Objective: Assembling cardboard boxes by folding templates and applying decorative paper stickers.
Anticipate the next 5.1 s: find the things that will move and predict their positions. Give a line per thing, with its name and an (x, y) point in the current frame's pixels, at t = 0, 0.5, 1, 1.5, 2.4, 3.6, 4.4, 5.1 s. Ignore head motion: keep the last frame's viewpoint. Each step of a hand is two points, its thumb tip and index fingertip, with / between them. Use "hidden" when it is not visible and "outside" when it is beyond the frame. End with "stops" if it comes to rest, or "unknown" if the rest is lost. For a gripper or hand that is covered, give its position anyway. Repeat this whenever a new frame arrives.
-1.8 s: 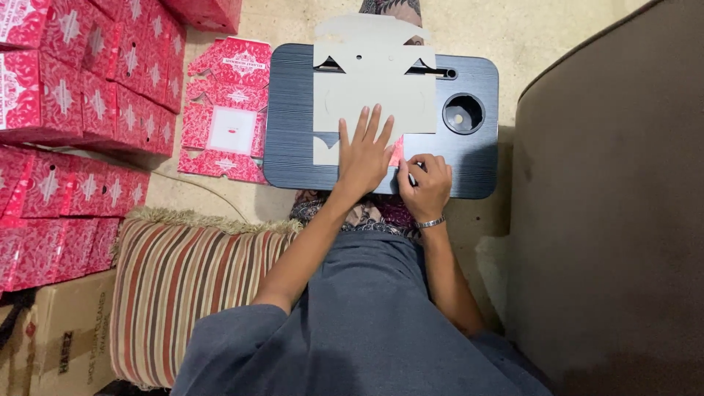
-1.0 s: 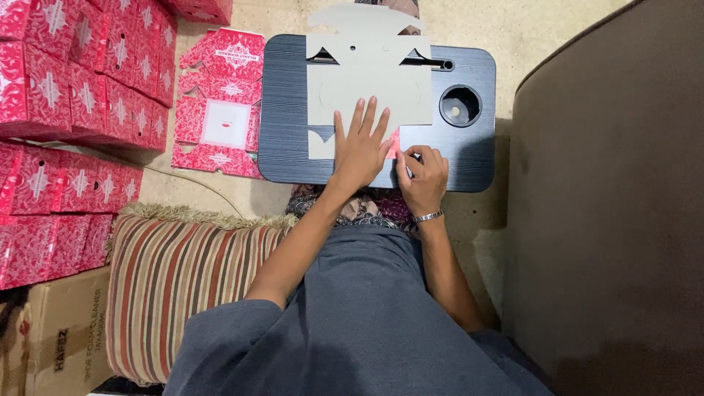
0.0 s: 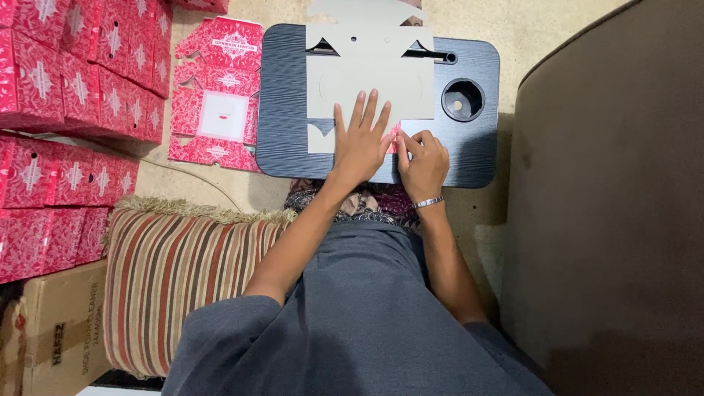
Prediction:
pink and grey cardboard box template: (368, 73) (369, 72) (369, 73) (370, 75) (370, 93) (365, 92) stops
left hand: (395, 134)/(390, 105) (396, 134)/(390, 105) (393, 133)/(390, 104) (392, 137)/(389, 109) (392, 162)/(389, 133) (396, 164)/(375, 108) (391, 159)/(386, 121) (391, 160)/(386, 121)
right hand: (399, 138)/(399, 134) (400, 128)/(400, 123) (399, 146)/(400, 158) (408, 140)/(424, 123) (403, 137)/(440, 111) (378, 167)/(405, 116) (394, 146)/(396, 152) (397, 144)/(396, 141)

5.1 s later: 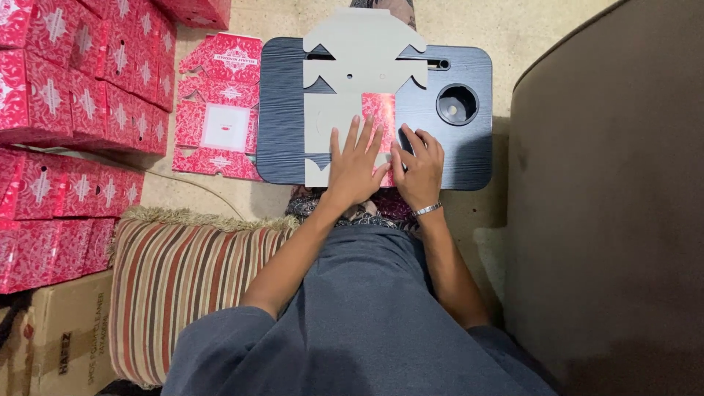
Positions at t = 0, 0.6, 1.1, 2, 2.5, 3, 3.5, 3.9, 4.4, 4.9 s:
pink and grey cardboard box template: (359, 100) (357, 99) (357, 99) (358, 98) (357, 98) (363, 96) (367, 109) (366, 133) (356, 135) (359, 146)
left hand: (389, 165)/(382, 127) (389, 164)/(382, 127) (390, 164)/(382, 127) (392, 162)/(382, 126) (389, 163)/(382, 126) (398, 185)/(394, 159) (403, 183)/(394, 180) (402, 223)/(391, 218) (389, 153)/(385, 128) (382, 164)/(384, 132)
right hand: (393, 149)/(393, 146) (392, 135)/(392, 137) (391, 116)/(394, 121) (390, 105)/(391, 103) (391, 140)/(392, 136) (396, 144)/(397, 133) (406, 140)/(414, 121) (386, 150)/(404, 124) (382, 157)/(429, 107) (381, 160)/(409, 115)

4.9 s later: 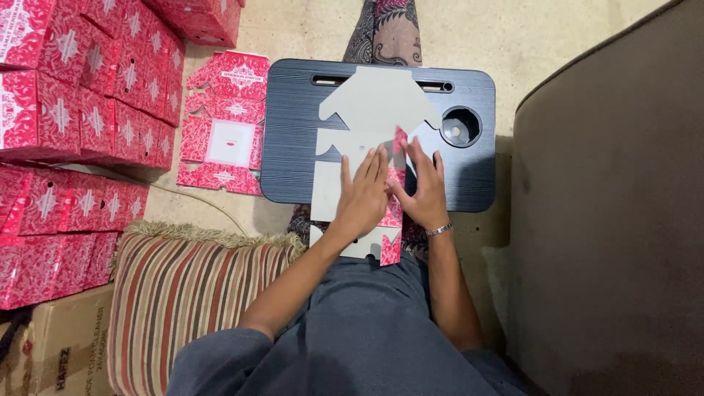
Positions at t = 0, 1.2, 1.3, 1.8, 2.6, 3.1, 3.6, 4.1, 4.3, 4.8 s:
pink and grey cardboard box template: (363, 166) (363, 166) (362, 165) (360, 167) (357, 179) stops
left hand: (386, 184)/(389, 153) (390, 187)/(389, 154) (389, 185)/(388, 152) (391, 187)/(387, 156) (393, 202)/(390, 159) (389, 193)/(389, 171) (395, 194)/(394, 139) (393, 172)/(393, 134) (395, 169)/(393, 135) (390, 158)/(390, 133)
right hand: (385, 181)/(414, 137) (385, 164)/(399, 135) (384, 161)/(395, 133) (395, 169)/(399, 153) (397, 156)/(429, 123) (375, 152)/(386, 121) (390, 155)/(390, 127) (397, 152)/(399, 146) (399, 153)/(405, 144) (398, 153)/(401, 134)

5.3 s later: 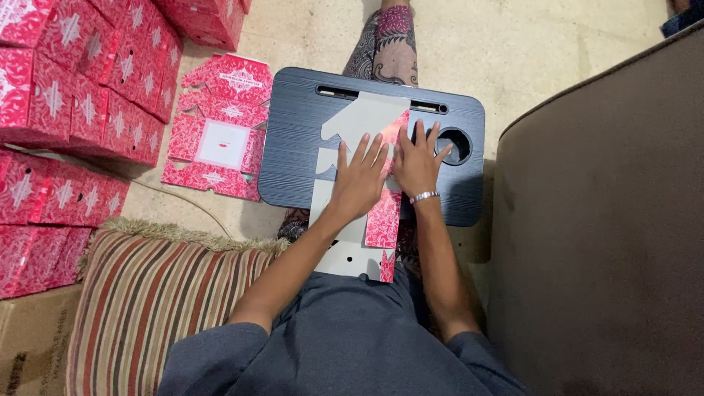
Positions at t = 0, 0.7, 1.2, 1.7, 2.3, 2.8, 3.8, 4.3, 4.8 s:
pink and grey cardboard box template: (357, 186) (358, 187) (358, 186) (358, 188) (376, 139) (396, 149) (400, 125) (389, 125) (375, 126)
left hand: (385, 171)/(387, 147) (385, 170)/(387, 146) (386, 170)/(387, 146) (383, 173)/(389, 151) (315, 202)/(308, 191) (360, 200)/(346, 171) (364, 195)/(363, 173) (354, 187)/(343, 156) (392, 228)/(387, 195)
right hand: (398, 149)/(401, 128) (400, 147)/(398, 127) (392, 188)/(389, 165) (361, 214)/(380, 180) (380, 161)/(399, 133) (455, 162)/(432, 143) (371, 190)/(388, 161) (366, 190)/(376, 165) (363, 192)/(375, 159)

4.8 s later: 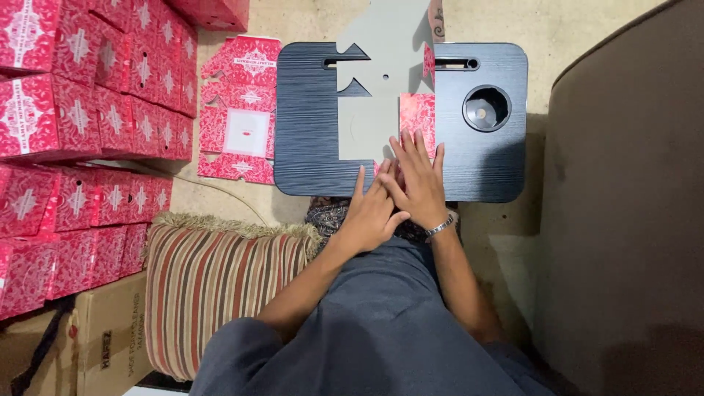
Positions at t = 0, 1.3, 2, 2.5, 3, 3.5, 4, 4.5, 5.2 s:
left hand: (413, 214)/(407, 177) (399, 222)/(379, 178) (389, 210)/(378, 159) (389, 217)/(362, 170) (379, 178)/(343, 136) (397, 190)/(380, 141) (394, 196)/(383, 163) (389, 187)/(374, 152) (391, 167)/(375, 130)
right hand: (379, 177)/(390, 139) (389, 166)/(389, 141) (388, 167)/(390, 141) (387, 169)/(387, 143) (386, 171)/(383, 147) (384, 172)/(404, 133) (386, 174)/(390, 142) stops

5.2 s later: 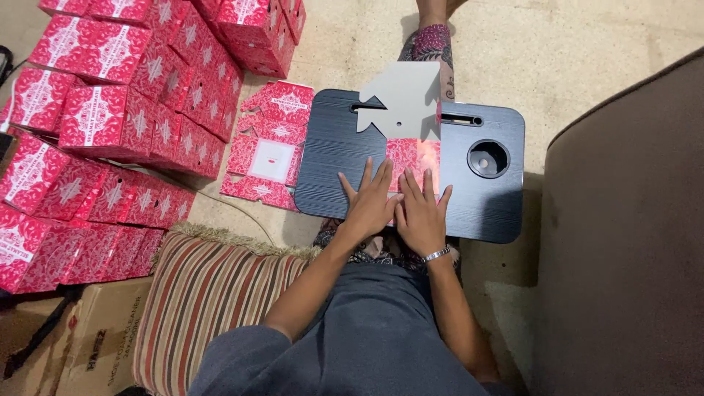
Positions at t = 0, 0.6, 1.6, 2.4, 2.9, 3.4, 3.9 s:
pink and grey cardboard box template: (411, 143) (415, 141) (415, 143) (415, 142) (415, 142) (412, 144) (406, 160)
left hand: (401, 195)/(390, 163) (398, 187)/(397, 154) (398, 187)/(397, 154) (395, 206)/(394, 184) (396, 218)/(393, 197) (399, 218)/(389, 181) (405, 203)/(384, 166)
right hand: (399, 206)/(401, 176) (396, 201)/(402, 175) (394, 199)/(403, 176) (395, 201)/(403, 175) (395, 200)/(402, 176) (394, 204)/(401, 179) (391, 220)/(396, 197)

